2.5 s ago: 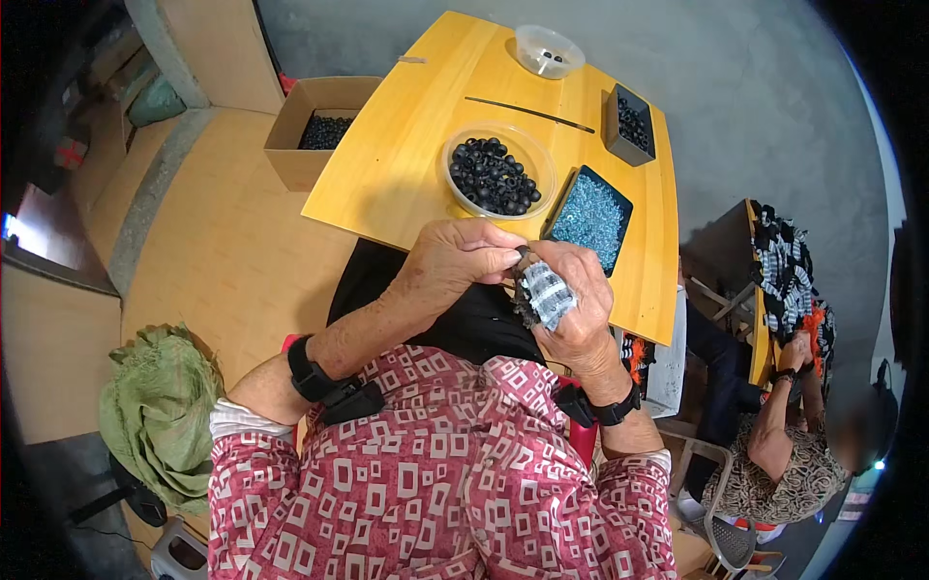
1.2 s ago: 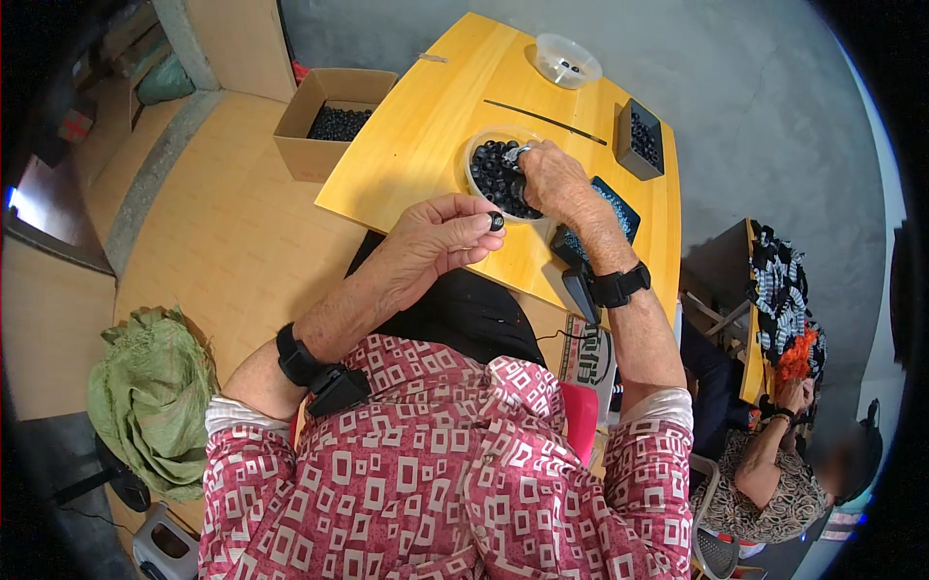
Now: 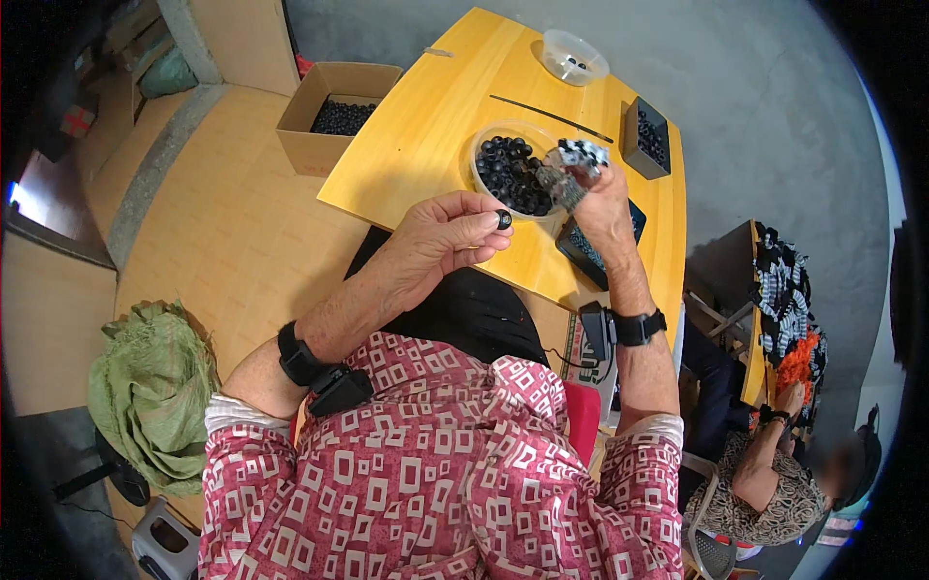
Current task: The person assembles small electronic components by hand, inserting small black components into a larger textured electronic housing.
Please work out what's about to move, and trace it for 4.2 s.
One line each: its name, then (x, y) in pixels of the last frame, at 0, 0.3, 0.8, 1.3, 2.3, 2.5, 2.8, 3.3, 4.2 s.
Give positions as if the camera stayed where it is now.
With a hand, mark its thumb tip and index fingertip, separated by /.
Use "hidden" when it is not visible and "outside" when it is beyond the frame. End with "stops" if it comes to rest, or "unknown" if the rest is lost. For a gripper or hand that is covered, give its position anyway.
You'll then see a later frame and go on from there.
round black plastic housing: (502, 219) (507, 223) (511, 229) (529, 243) (533, 246) (530, 246) stops
small black insert: hidden (550, 175) hidden hidden hidden hidden (541, 252) (531, 248) hidden
left hand: (487, 215)/(497, 211) (491, 220)/(502, 214) (497, 224)/(506, 216) (518, 237)/(525, 225) (521, 241)/(527, 232) (519, 240)/(525, 232) (515, 238)/(522, 229) (508, 234)/(515, 227) (513, 240)/(519, 233)
right hand: (553, 178)/(549, 159) (560, 209)/(559, 177) (527, 252)/(534, 230) (547, 262)/(550, 242) (540, 278)/(561, 254) (540, 278)/(559, 253) (541, 278)/(555, 256) (537, 273)/(545, 254) (539, 263)/(539, 249)

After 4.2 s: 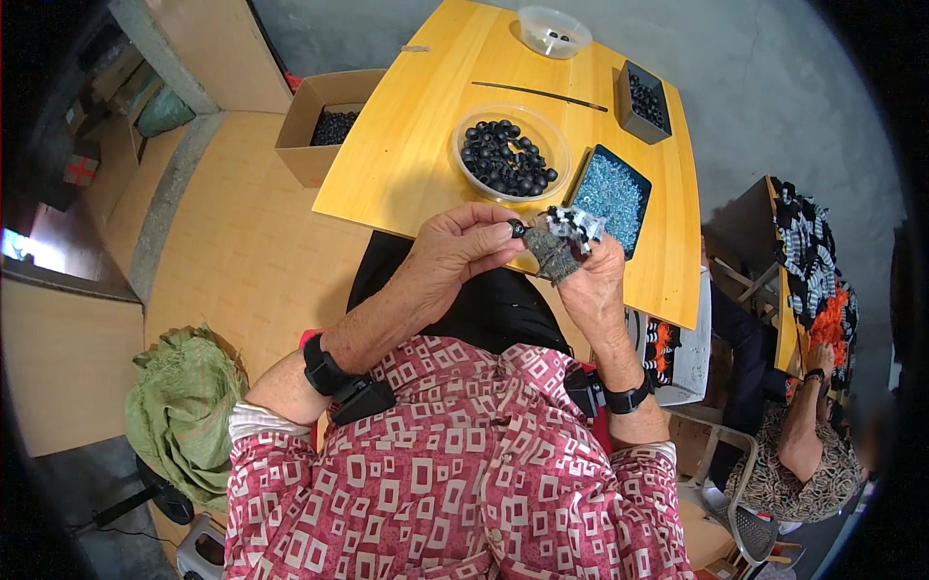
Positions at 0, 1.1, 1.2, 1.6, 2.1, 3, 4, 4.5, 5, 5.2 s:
round black plastic housing: (517, 228) (512, 231) (513, 230) (515, 232) (517, 234) (524, 242) stops
left hand: (504, 225)/(511, 217) (501, 229)/(509, 217) (501, 228)/(508, 217) (502, 229)/(509, 221) (503, 234)/(516, 226) (507, 240)/(517, 231) (513, 244)/(521, 232) (515, 245)/(522, 234) (515, 252)/(523, 240) (514, 252)/(520, 237)
right hand: (534, 245)/(533, 230) (531, 242)/(532, 231) (532, 243)/(534, 234) (530, 257)/(541, 239) (537, 254)/(546, 234) (546, 265)/(551, 243) (549, 261)/(552, 242) (558, 266)/(547, 247) (565, 272)/(548, 253) (567, 271)/(549, 251)

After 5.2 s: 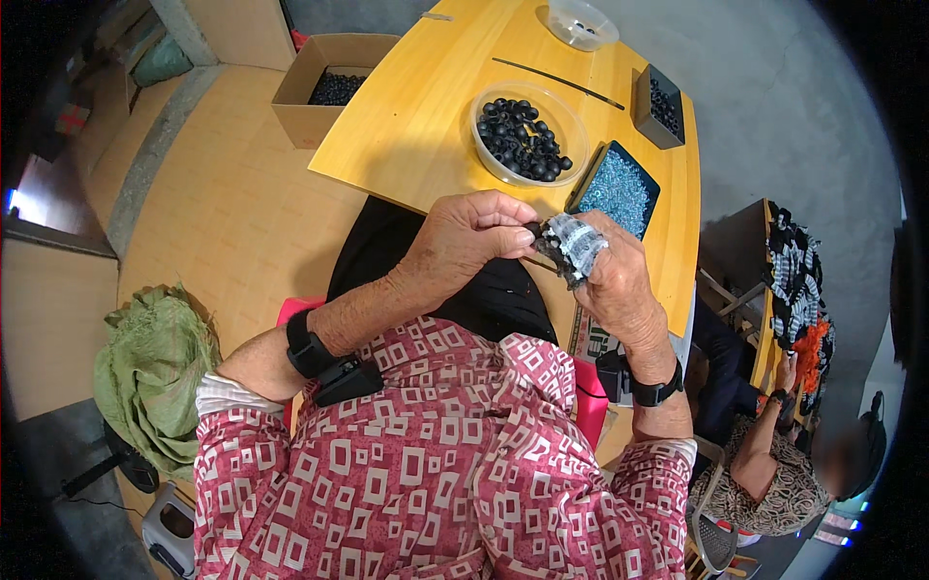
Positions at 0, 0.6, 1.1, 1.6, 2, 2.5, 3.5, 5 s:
round black plastic housing: (533, 231) (533, 237) (534, 247) (532, 247) (528, 224) (554, 241) (597, 243) (618, 227)
left hand: (525, 236)/(532, 222) (524, 242)/(531, 231) (527, 247)/(532, 238) (523, 245)/(531, 236) (517, 225)/(523, 218) (543, 241)/(549, 158) (595, 216)/(595, 195) (617, 217)/(612, 194)
right hand: (575, 262)/(563, 240) (571, 267)/(558, 248) (572, 284)/(571, 273) (563, 282)/(558, 268) (548, 248)/(543, 230) (558, 257)/(555, 228) (573, 268)/(599, 239) (587, 238)/(619, 219)

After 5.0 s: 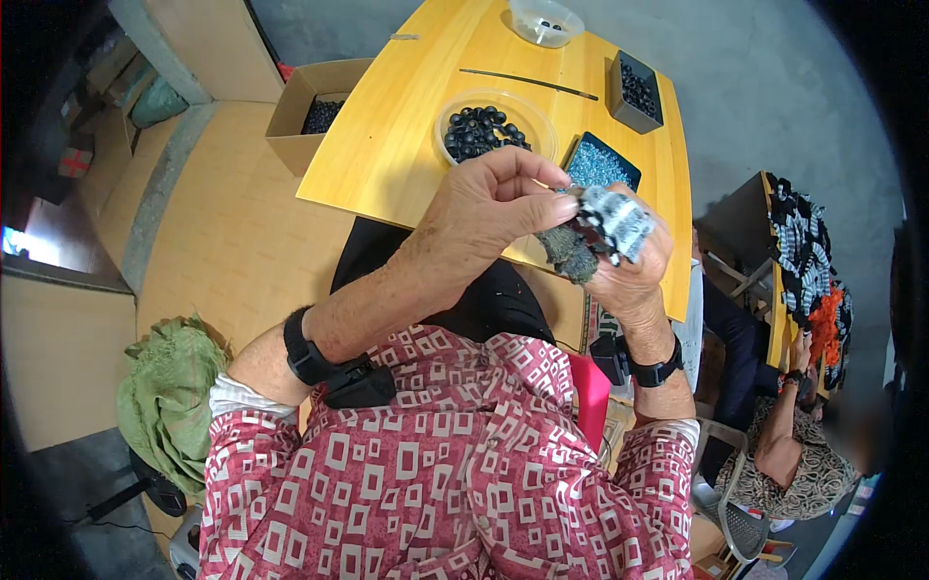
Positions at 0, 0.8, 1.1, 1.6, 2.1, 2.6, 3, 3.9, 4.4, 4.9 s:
round black plastic housing: (578, 215) (563, 220) (541, 220) (529, 236) (559, 207) (539, 208) (540, 212) (534, 225) (531, 238) (531, 233)
left hand: (569, 204)/(568, 183) (552, 194)/(550, 168) (543, 145)/(578, 170) (530, 134)/(595, 178) (540, 187)/(544, 172) (533, 201)/(522, 175) (529, 201)/(530, 183) (528, 225)/(539, 218) (526, 237)/(535, 230) (527, 233)/(533, 227)
right hand: (551, 230)/(579, 206) (570, 238)/(572, 212) (534, 236)/(543, 210) (522, 244)/(534, 222) (548, 225)/(563, 200) (532, 232)/(546, 208) (536, 233)/(544, 208) (555, 252)/(566, 234) (560, 270)/(548, 251) (547, 257)/(546, 236)

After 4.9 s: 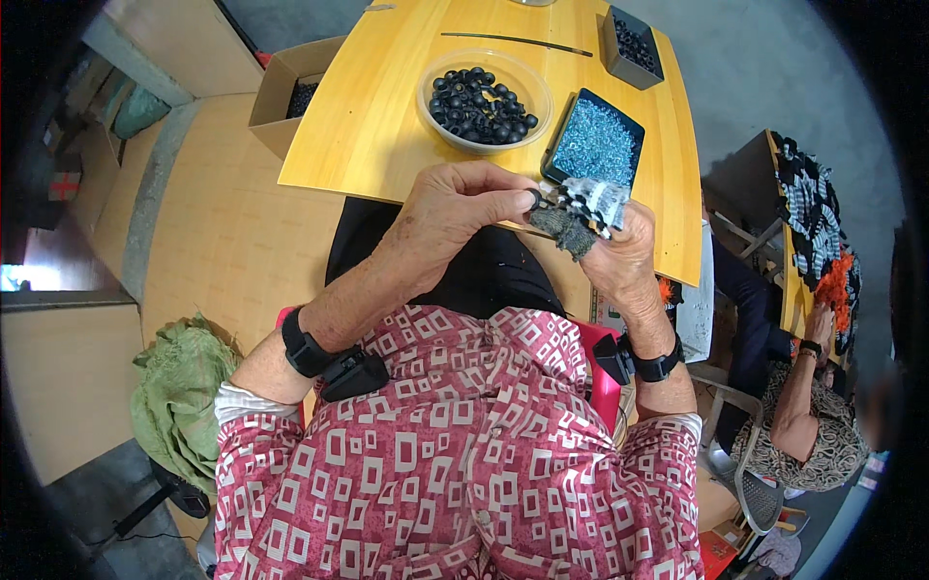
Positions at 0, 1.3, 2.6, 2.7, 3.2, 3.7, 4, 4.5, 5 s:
round black plastic housing: (533, 199) (536, 223) (560, 231) (563, 228) (570, 231) (577, 234) (582, 237) (569, 228) (573, 218)
left hand: (528, 199)/(535, 192) (527, 226)/(536, 215) (545, 229)/(545, 186) (551, 228)/(548, 187) (552, 251)/(552, 198) (568, 236)/(567, 201) (564, 205)/(565, 200) (567, 181)/(572, 185) (590, 147)/(616, 173)
right hand: (552, 223)/(549, 201) (555, 245)/(550, 237) (548, 260)/(558, 229) (547, 255)/(561, 222) (565, 252)/(556, 227) (561, 256)/(573, 235) (558, 245)/(582, 226) (557, 241)/(564, 218) (535, 246)/(544, 223)

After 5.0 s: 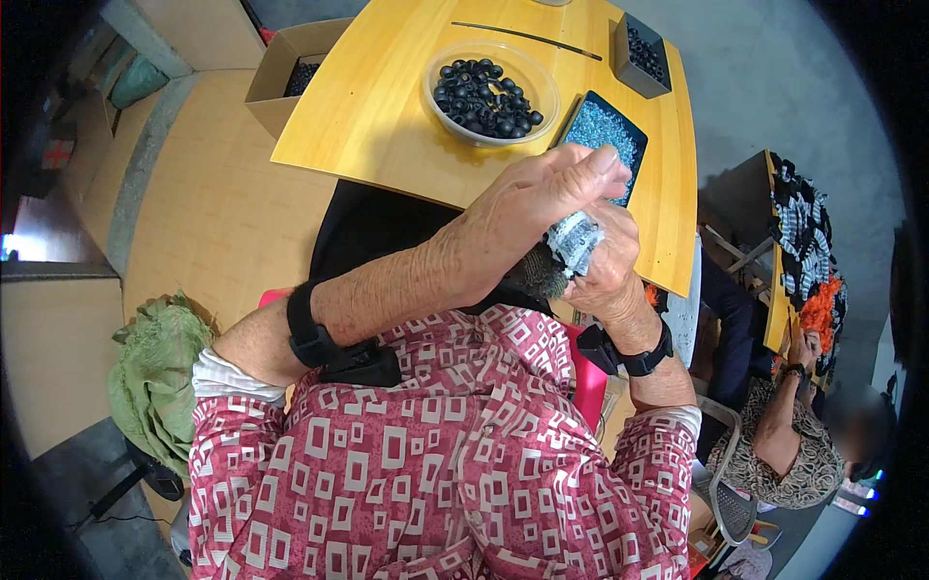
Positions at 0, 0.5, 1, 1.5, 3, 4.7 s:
round black plastic housing: (573, 220) (579, 209) (555, 205) (577, 211) (617, 232) hidden
left hand: (602, 150)/(620, 179) (563, 189)/(560, 155) (551, 206)/(545, 153) (558, 187)/(558, 158) (566, 212)/(581, 199) (252, 19)/(248, 11)
right hand: (533, 245)/(544, 222) (554, 221)/(579, 203) (559, 217)/(571, 195) (559, 226)/(584, 202) (582, 235)/(613, 209) (598, 214)/(604, 204)

